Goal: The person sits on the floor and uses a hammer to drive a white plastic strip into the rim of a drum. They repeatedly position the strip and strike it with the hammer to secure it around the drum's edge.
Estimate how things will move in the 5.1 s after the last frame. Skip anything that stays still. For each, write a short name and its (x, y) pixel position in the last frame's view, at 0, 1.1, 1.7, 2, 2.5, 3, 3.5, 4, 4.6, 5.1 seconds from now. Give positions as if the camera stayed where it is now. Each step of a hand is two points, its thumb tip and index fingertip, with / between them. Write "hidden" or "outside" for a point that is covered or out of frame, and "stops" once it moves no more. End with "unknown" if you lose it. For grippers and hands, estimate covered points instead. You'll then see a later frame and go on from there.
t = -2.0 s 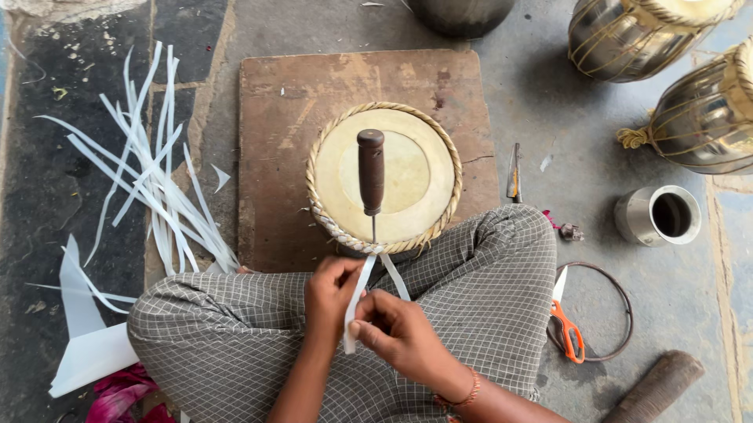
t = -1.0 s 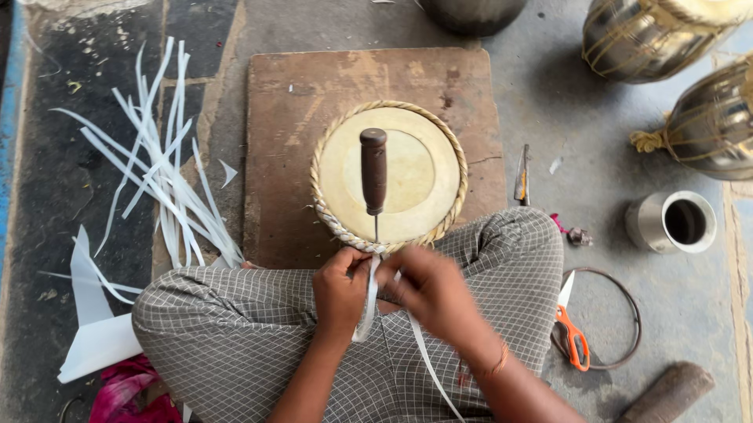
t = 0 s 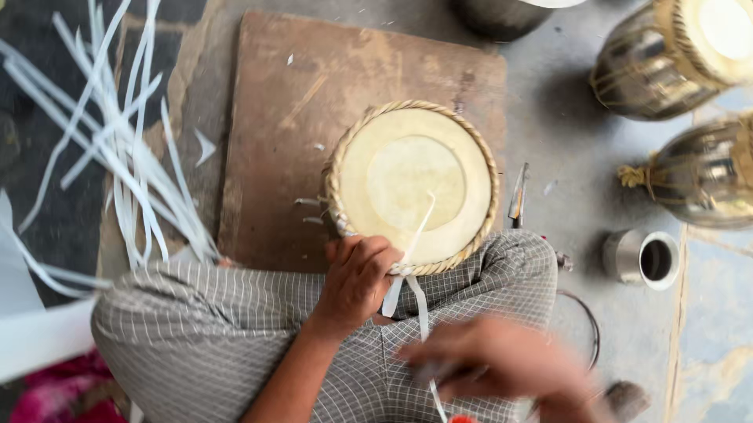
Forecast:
awl with dark wooden handle: (433, 367) outside outside outside (528, 198) (411, 144) (408, 173) (408, 209) (404, 204) (404, 204)
white plastic strip: (412, 282) (417, 283) (417, 271) (410, 275) (410, 275) (410, 275) (410, 275) (410, 275) (389, 306) (402, 323)
drum with cream skin and braided rim: (413, 188) (417, 192) (417, 193) (419, 202) (407, 188) (404, 179) (411, 178) (415, 188) stops
left hand: (391, 264)/(399, 253) (399, 271)/(397, 265) (398, 286)/(397, 270) (372, 249)/(365, 243) (404, 247)/(407, 228) (401, 241)/(406, 218) (394, 240)/(390, 229) (395, 251)/(389, 240) (371, 290)/(379, 307) (418, 335)/(427, 330)
right hand: (444, 396)/(404, 356) (416, 293)/(413, 235) (427, 260)/(440, 250) outside/(372, 411) (575, 208)/(587, 144) (487, 171)/(457, 152) (414, 137)/(411, 163) (431, 169)/(413, 162) (411, 373)/(405, 375) (448, 376)/(443, 362)

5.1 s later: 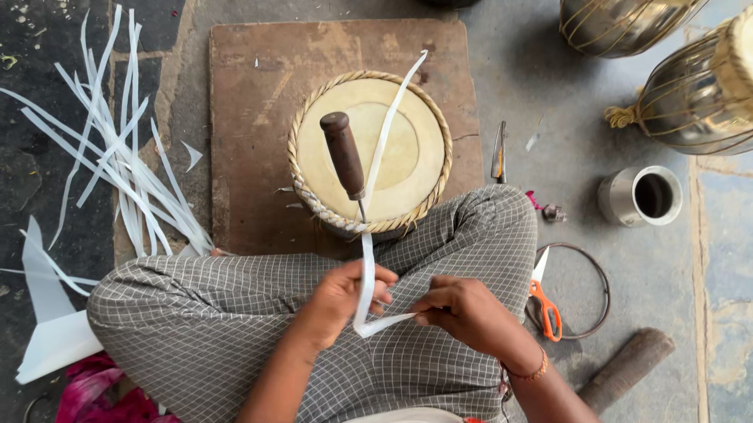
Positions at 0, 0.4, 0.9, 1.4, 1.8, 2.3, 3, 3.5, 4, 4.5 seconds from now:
awl with dark wooden handle: (345, 161) (345, 161) (345, 161) (345, 161) (345, 161) (345, 161) (345, 161) (345, 161) (345, 161) (373, 170)
left hand: (381, 285)/(392, 281) (400, 312)/(390, 310) (395, 299)/(390, 296) (393, 292)/(393, 273) (389, 279)/(391, 274) (361, 253)/(363, 246) (358, 251)/(360, 248) (362, 246)/(365, 242) (372, 248)/(374, 240) (364, 246)/(358, 233)
right hand: (418, 323)/(413, 311) (413, 307)/(419, 299) (409, 286)/(417, 284) (394, 290)/(390, 280) (396, 276)/(397, 268) (374, 309)/(373, 288) (367, 324)/(361, 305) (364, 326)/(357, 307) (397, 199)/(405, 159) (356, 134)/(353, 116)

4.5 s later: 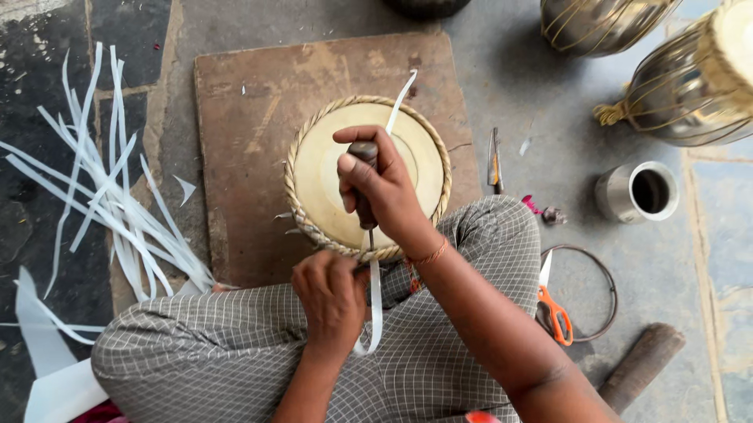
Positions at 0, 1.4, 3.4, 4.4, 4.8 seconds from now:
awl with dark wooden handle: (365, 194) (384, 381) (384, 381) (393, 169) (439, 235)
white plastic strip: (375, 288) (370, 250) (383, 189) stops
drum with cream skin and braided rim: (367, 177) (371, 174) (372, 171) (366, 162) (365, 163)
left hand: (360, 267)/(353, 255) (374, 255)/(363, 252) (383, 261)/(375, 239) (388, 253)/(385, 245) (388, 257)/(377, 244)
right hand: (345, 160)/(340, 141) (381, 243)/(386, 245) (452, 287)/(414, 286) (454, 146)/(480, 129) (479, 269)/(450, 233)

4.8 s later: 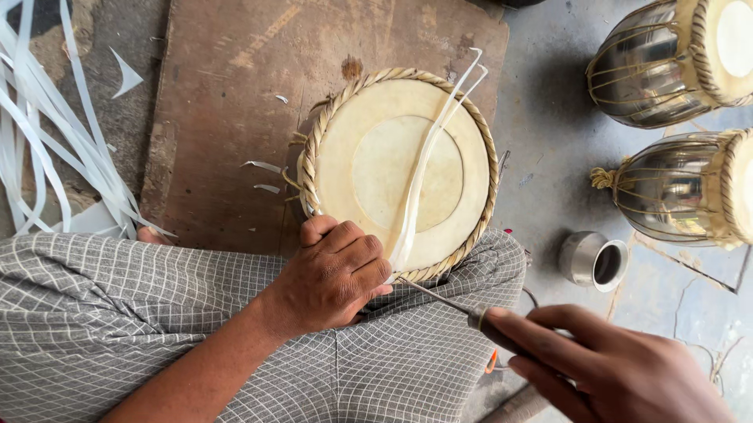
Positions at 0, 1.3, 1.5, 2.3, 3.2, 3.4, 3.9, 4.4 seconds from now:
awl with dark wooden handle: (506, 333) (433, 364) (441, 373) (414, 392) (417, 396) (440, 422) outside outside
white plastic strip: (411, 211) (411, 211) (411, 211) (415, 177) (390, 171) (418, 207) (424, 302) (399, 299)
left hand: (389, 293)/(384, 277) (388, 293)/(385, 275) (394, 284)/(387, 271) (415, 208)/(390, 184) (455, 84)/(453, 72) (481, 123)/(478, 106) (440, 417)/(419, 372) (442, 413)/(436, 397)
right hand: (510, 363)/(486, 307) (421, 371)/(430, 321) (419, 371)/(436, 318) (406, 343)/(392, 298) (398, 343)/(383, 299) (426, 349)/(408, 313) (415, 392)/(405, 380) (425, 391)/(416, 381)

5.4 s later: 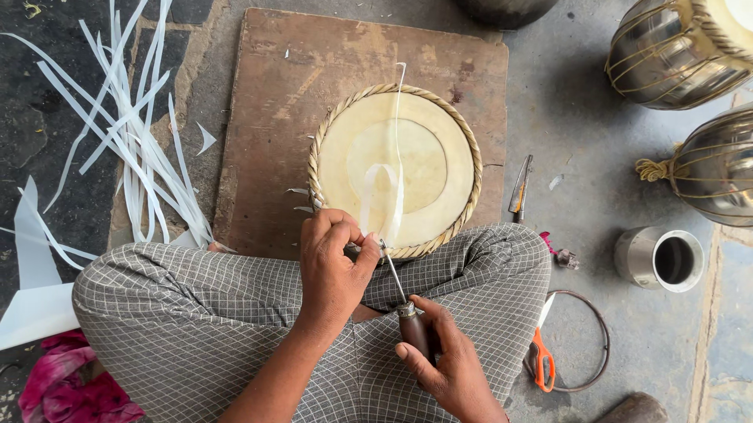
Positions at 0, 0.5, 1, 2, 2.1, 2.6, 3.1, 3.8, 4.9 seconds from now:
awl with dark wooden handle: (411, 323) (425, 324) (431, 394) (431, 394) (431, 394) (431, 394) (431, 394) (528, 404) (397, 142)
white plastic strip: (388, 206) (393, 205) (402, 203) (382, 275) (392, 290) (386, 267) (394, 270) (391, 235) (391, 235)
drum with cream skin and braided rim: (397, 172) (397, 176) (400, 171) (396, 172) (399, 176) (403, 174) (404, 174) (389, 167) (381, 155)
left hand: (376, 239)/(360, 245) (387, 246)/(376, 239) (369, 235)/(376, 234) (372, 189)/(373, 184) (385, 200)/(380, 196) (409, 229)/(390, 217) (395, 216)/(388, 214) (373, 257)/(376, 240) (386, 253)/(376, 256)
right hand: (397, 346)/(414, 296) (413, 340)/(413, 305) (404, 281)/(407, 264) (440, 384)/(439, 381) (461, 411)/(452, 411) (391, 290)/(383, 305) (397, 303)/(398, 329) (554, 387)/(531, 364) (388, 139)/(423, 90)

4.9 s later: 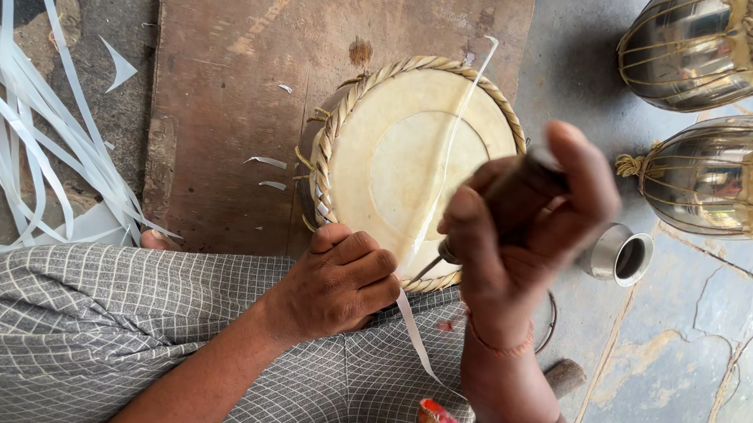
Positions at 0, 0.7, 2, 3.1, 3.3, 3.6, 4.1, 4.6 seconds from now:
awl with dark wooden handle: (500, 206) (545, 333) (442, 382) outside outside outside outside (419, 401)
white plastic strip: (409, 258) (409, 258) (409, 258) (441, 347) (452, 328) (441, 338) (410, 277) (399, 255)
drum with cream skin and braided rim: (419, 173) (421, 177) (425, 183) (463, 228) stops
left hand: (398, 291)/(387, 296) (397, 292)/(390, 295) (405, 299)/(400, 290) (432, 311)/(435, 313) (434, 330)/(421, 317) (451, 410)/(441, 402) (410, 293)/(389, 293) (387, 254)/(375, 257)
right hand: (469, 184)/(563, 135) (562, 338)/(613, 333) (434, 388)/(452, 333) (451, 395)/(431, 386) (508, 414)/(489, 407) (454, 418)/(452, 414) (437, 343)/(432, 309) (389, 376)/(391, 319)

